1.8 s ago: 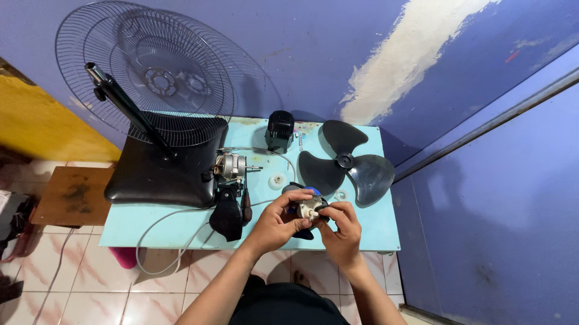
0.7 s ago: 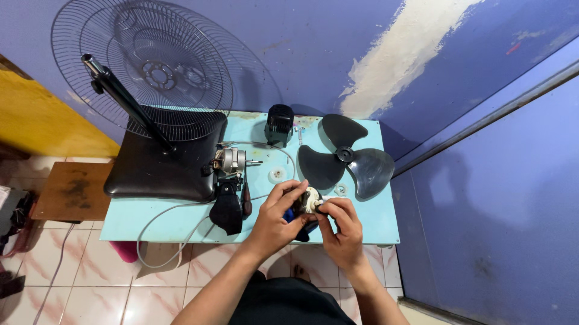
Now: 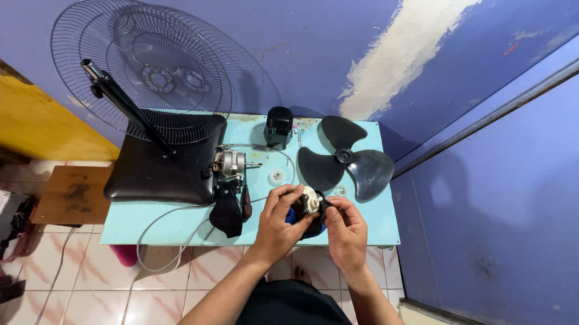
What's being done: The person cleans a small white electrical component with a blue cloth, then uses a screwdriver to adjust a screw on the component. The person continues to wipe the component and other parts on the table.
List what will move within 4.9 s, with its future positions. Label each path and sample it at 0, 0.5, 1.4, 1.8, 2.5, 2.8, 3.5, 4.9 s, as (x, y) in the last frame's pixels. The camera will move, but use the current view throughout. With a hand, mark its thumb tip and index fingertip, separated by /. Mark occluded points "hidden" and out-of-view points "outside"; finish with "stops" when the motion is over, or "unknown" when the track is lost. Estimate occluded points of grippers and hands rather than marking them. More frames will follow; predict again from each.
left hand: (313, 216)/(302, 188) (313, 220)/(309, 185) (309, 210)/(316, 183) (308, 205)/(320, 184) (319, 204)/(314, 175) (313, 205)/(310, 178) (305, 209)/(306, 184) (314, 215)/(309, 187)
right hand: (330, 210)/(328, 203) (330, 210)/(329, 205) (326, 202)/(325, 196) (319, 209)/(321, 197) (317, 207)/(320, 193) (322, 210)/(320, 196) (342, 208)/(351, 200) (326, 209)/(334, 196)

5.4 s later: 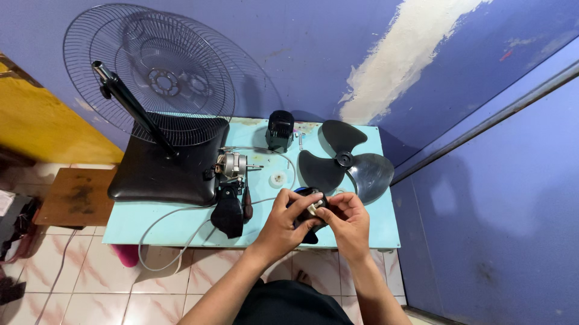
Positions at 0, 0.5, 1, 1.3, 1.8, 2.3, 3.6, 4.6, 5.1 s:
small white plastic and metal component: (315, 207) (308, 203) (308, 208) (308, 207) (307, 213) (311, 212) (302, 217) (300, 192) (304, 205)
blue and dark gray cloth: (309, 224) (313, 235) (311, 228) (310, 223) (314, 237) (306, 236) (322, 215) (317, 211) (314, 214)
left hand: (316, 224)/(320, 197) (316, 220)/(314, 192) (316, 222)/(315, 195) (313, 222)/(317, 199) (317, 227)/(320, 201) (309, 225)/(312, 194) (312, 209)/(317, 195) (304, 204)/(302, 183) (309, 215)/(313, 191)
right hand: (322, 210)/(332, 202) (324, 212)/(325, 203) (317, 218)/(318, 210) (315, 218)/(317, 207) (337, 205)/(331, 202) (323, 216)/(320, 205) (345, 196)/(343, 190) (328, 199)/(326, 196) (317, 208)/(318, 202)

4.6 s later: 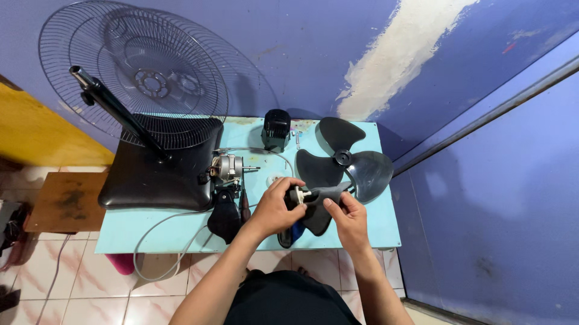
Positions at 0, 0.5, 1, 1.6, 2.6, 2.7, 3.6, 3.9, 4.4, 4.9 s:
small white plastic and metal component: (298, 195) (302, 209) (305, 213) (302, 205) (305, 209) (305, 210) (304, 203) (303, 212) (306, 216) (305, 209)
blue and dark gray cloth: (315, 213) (312, 217) (312, 216) (312, 217) (314, 225) (313, 224) (322, 215) (313, 219) (314, 222) (317, 224)
left hand: (302, 207)/(299, 185) (307, 219)/(310, 194) (310, 225)/(315, 198) (306, 218)/(311, 189) (308, 221)/(312, 196) (308, 222)/(312, 197) (308, 217)/(308, 188) (307, 224)/(312, 196) (311, 228)/(313, 201) (311, 223)/(311, 195)
right hand: (326, 201)/(324, 197) (315, 210)/(316, 204) (317, 206)/(314, 205) (315, 210)/(315, 201) (318, 211)/(317, 205) (317, 212)/(316, 206) (338, 206)/(335, 199) (319, 211)/(316, 205) (319, 215)/(317, 210) (328, 210)/(324, 204)

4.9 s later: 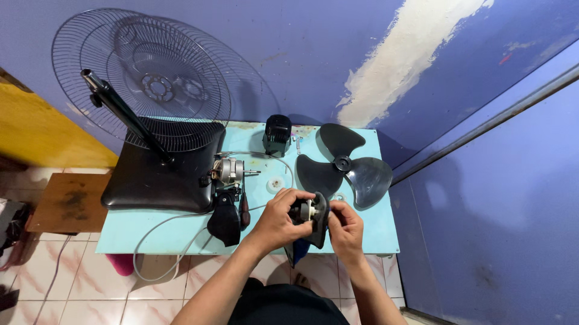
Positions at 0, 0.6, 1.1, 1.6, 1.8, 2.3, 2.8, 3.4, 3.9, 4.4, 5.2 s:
small white plastic and metal component: (306, 210) (308, 213) (306, 210) (310, 210) (308, 206) (310, 203) (309, 201) (297, 197) (307, 211) (306, 214) (300, 199)
blue and dark gray cloth: (318, 226) (316, 225) (317, 225) (319, 224) (326, 218) (313, 224) (311, 226) (324, 217) (312, 233) (306, 236) (317, 224)
left hand: (311, 224)/(311, 197) (311, 226)/(312, 199) (309, 223)/(311, 198) (311, 224)/(313, 197) (314, 220)/(309, 192) (312, 216)/(310, 189) (313, 212)/(307, 190) (292, 206)/(294, 183) (308, 227)/(311, 198) (312, 229)/(311, 200) (301, 214)/(296, 190)
right hand: (328, 213)/(324, 207) (322, 213)/(318, 211) (330, 209)/(323, 204) (331, 206)/(327, 207) (343, 208)/(341, 204) (323, 202)/(319, 198) (324, 202)/(323, 207) (355, 200)/(342, 191) (316, 225)/(313, 206) (320, 219)/(319, 207) (342, 210)/(335, 202)

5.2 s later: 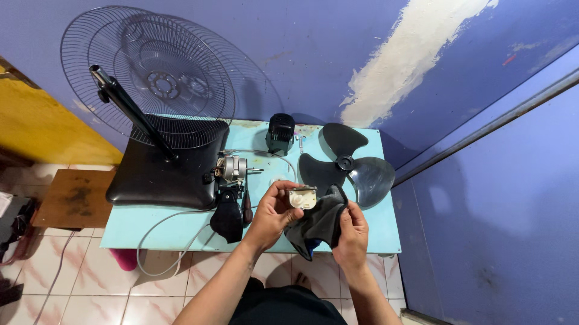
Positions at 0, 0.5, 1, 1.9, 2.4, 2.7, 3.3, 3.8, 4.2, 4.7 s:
small white plastic and metal component: (302, 198) (302, 203) (308, 202) (309, 195) (287, 191) (294, 195) (302, 219) (300, 209) (303, 205) (303, 205)
blue and dark gray cloth: (318, 223) (306, 230) (310, 229) (310, 228) (322, 213) (311, 217) (305, 236) stops
left hand: (303, 212)/(298, 188) (308, 218)/(303, 193) (313, 215)/(306, 192) (311, 206)/(304, 192) (293, 204)/(278, 191) (300, 210)/(288, 184) (292, 228)/(308, 203) (297, 222)/(306, 197) (302, 215)/(307, 193) (299, 215)/(308, 194)
right hand: (344, 209)/(336, 201) (319, 211)/(316, 196) (323, 211)/(325, 208) (330, 197)/(327, 195) (361, 194)/(354, 191) (337, 202)/(335, 195) (310, 213)/(312, 210) (316, 202)/(314, 206) (316, 209)/(310, 201) (305, 219)/(315, 198)

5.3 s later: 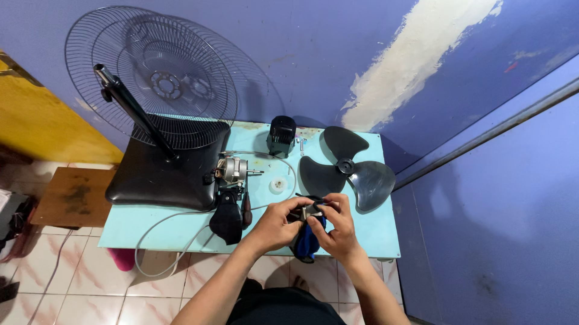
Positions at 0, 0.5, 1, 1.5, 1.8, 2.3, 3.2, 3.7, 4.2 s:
small white plastic and metal component: (303, 213) (287, 194) (291, 222) (308, 214) (315, 233) (304, 236) (298, 212) (261, 204) (247, 187)
blue and dark gray cloth: (308, 236) (319, 216) (354, 200) (329, 201) (336, 221) (349, 229) (348, 241) (337, 233) (337, 233)
long screwdriver with dark brown handle: (247, 199) (247, 199) (247, 199) (247, 199) (247, 199) (247, 199) (247, 199) (257, 199) (267, 200)
left hand: (301, 223)/(312, 205) (291, 206)/(284, 188) (305, 234)/(300, 206) (314, 209)/(320, 192) (321, 224)/(334, 209) (315, 242)/(307, 235) (303, 220)/(298, 203) (270, 213)/(263, 196) (251, 199)/(249, 180)
right hand: (310, 217)/(314, 208) (361, 203)/(360, 196) (416, 189)/(405, 179) (367, 210)/(386, 196) (328, 241)/(338, 208) (349, 232)/(346, 216) (339, 239)/(336, 233) (278, 222)/(282, 220) (273, 214)/(281, 215)

